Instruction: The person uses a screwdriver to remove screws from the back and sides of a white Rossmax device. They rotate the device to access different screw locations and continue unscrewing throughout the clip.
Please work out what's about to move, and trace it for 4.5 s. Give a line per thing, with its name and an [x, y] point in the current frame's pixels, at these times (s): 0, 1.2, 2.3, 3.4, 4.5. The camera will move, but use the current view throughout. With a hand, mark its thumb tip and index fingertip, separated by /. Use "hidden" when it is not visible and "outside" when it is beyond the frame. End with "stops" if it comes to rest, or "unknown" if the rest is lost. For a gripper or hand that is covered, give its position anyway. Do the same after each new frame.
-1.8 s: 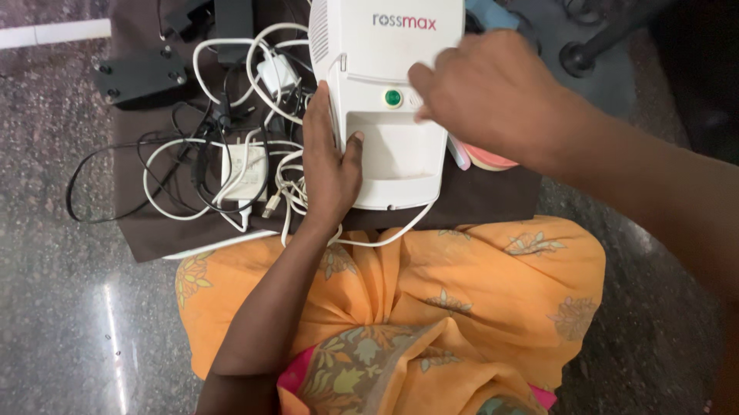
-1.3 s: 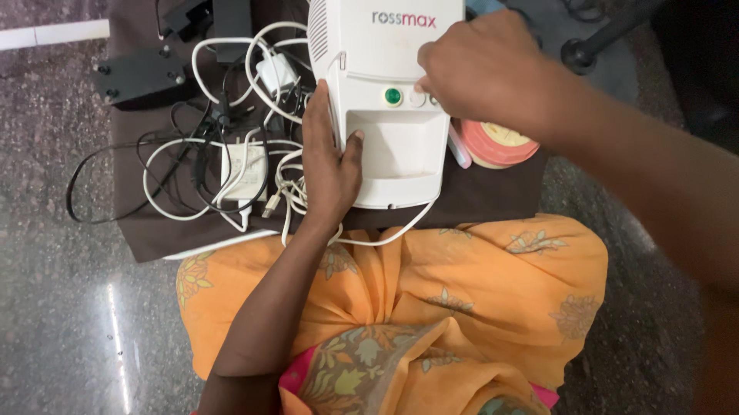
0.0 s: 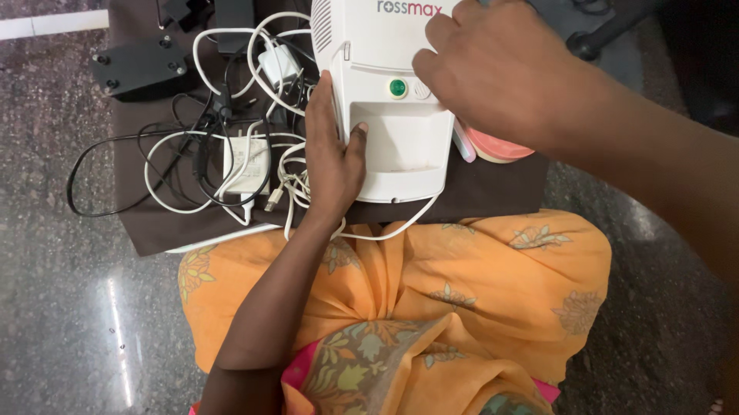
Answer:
white Rossmax nebulizer: [391, 75] [397, 78] [412, 79] stops
screwdriver with amber handle: hidden [550, 24] [483, 112] stops
left hand: [359, 128]/[323, 75] [362, 129]/[326, 75] [387, 115]/[401, 94] [383, 116]/[409, 93] [397, 99]/[350, 37]
right hand: [447, 94]/[455, 75] [580, 45]/[592, 41] [519, 111]/[506, 113] [520, 109]/[505, 113] [520, 112]/[516, 108]

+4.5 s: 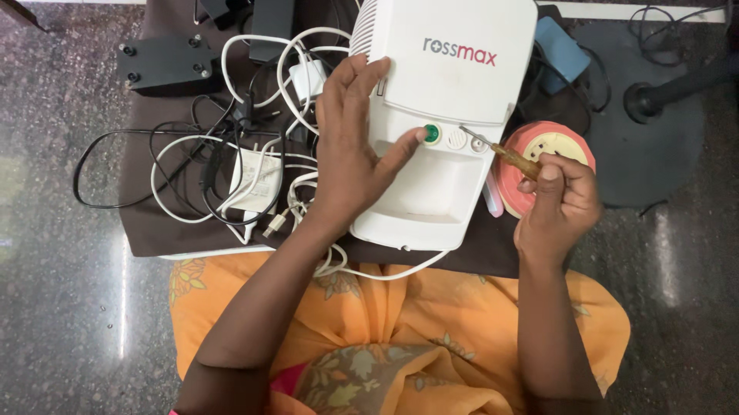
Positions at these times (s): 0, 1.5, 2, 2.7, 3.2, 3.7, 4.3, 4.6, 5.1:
screwdriver with amber handle: [513, 158] [509, 157] [511, 198] [436, 174] [434, 172] [448, 177] [448, 177] [443, 175] [440, 174]
left hand: [420, 134]/[379, 63] [428, 133]/[360, 60] [415, 123]/[364, 62] [404, 118]/[365, 63] [404, 119]/[366, 64] [421, 129]/[363, 63] stops
right hand: [550, 166]/[546, 160] [528, 169]/[533, 158] [473, 180]/[484, 169] [426, 157]/[428, 134] [431, 156]/[427, 136] [437, 151]/[445, 133] [433, 152]/[439, 134] stops

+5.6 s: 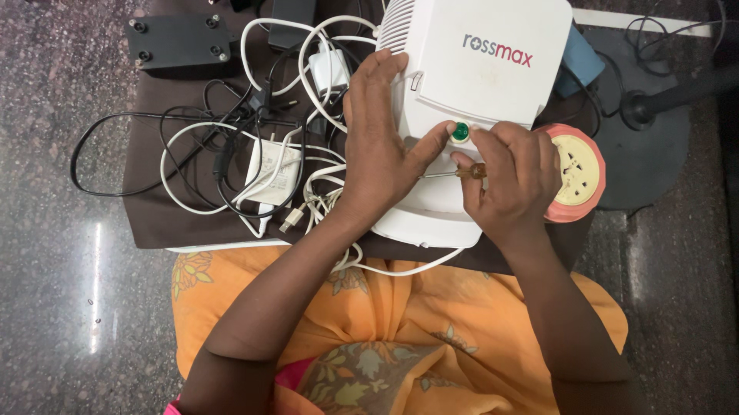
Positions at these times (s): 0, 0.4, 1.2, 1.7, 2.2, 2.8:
white Rossmax nebulizer: [469, 115] [469, 113] [458, 109] [466, 104] [460, 63] [477, 67]
screwdriver with amber handle: [469, 172] [466, 171] [552, 180] [512, 187] [521, 146] [503, 153]
left hand: [450, 129]/[398, 55] [449, 128]/[397, 55] [365, 94]/[342, 56] [412, 139]/[373, 74] [404, 106]/[361, 36] [414, 113]/[380, 43]
right hand: [461, 146]/[473, 130] [464, 147]/[471, 139] [522, 159]/[539, 135] [478, 180]/[517, 123] [489, 145]/[529, 78] [485, 146]/[531, 86]

